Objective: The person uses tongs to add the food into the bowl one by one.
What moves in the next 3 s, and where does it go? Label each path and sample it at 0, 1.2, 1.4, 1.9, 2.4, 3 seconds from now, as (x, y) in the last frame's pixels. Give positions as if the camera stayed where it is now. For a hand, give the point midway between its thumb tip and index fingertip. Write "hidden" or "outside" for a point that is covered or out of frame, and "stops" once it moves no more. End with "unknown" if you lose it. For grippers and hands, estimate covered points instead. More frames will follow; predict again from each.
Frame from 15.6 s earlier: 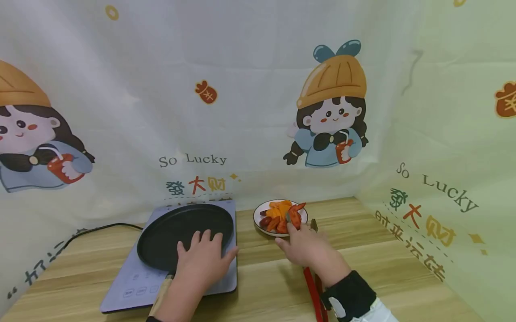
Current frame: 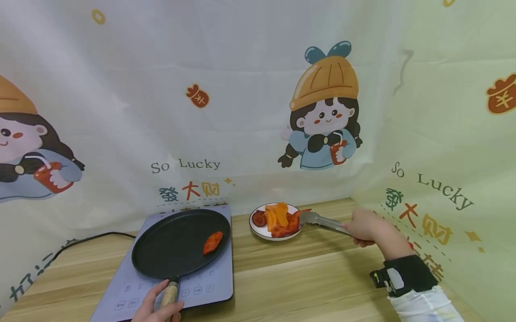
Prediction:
metal tongs with red handles: (340, 227) (324, 229) (324, 229) (326, 229) (328, 228) (318, 222)
large red-orange whole chicken wing: (289, 224) (289, 224) (289, 224) (289, 224) (287, 220) (271, 213)
right hand: (333, 227) (315, 230) (315, 229) (317, 228) (318, 226) (309, 225)

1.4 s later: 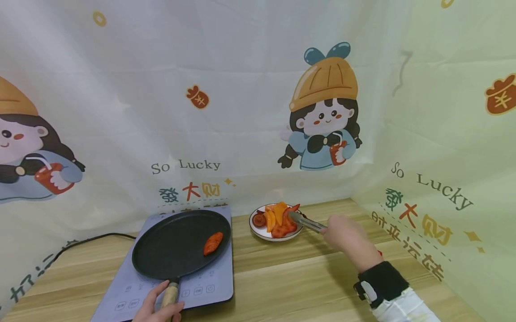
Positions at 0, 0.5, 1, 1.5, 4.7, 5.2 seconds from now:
metal tongs with red handles: (324, 230) (326, 230) (328, 228) (318, 223) (240, 247) (232, 247)
large red-orange whole chicken wing: (287, 224) (287, 224) (287, 221) (271, 213) (193, 246) (187, 247)
right hand: (315, 230) (317, 229) (318, 227) (309, 225) (239, 249) (235, 251)

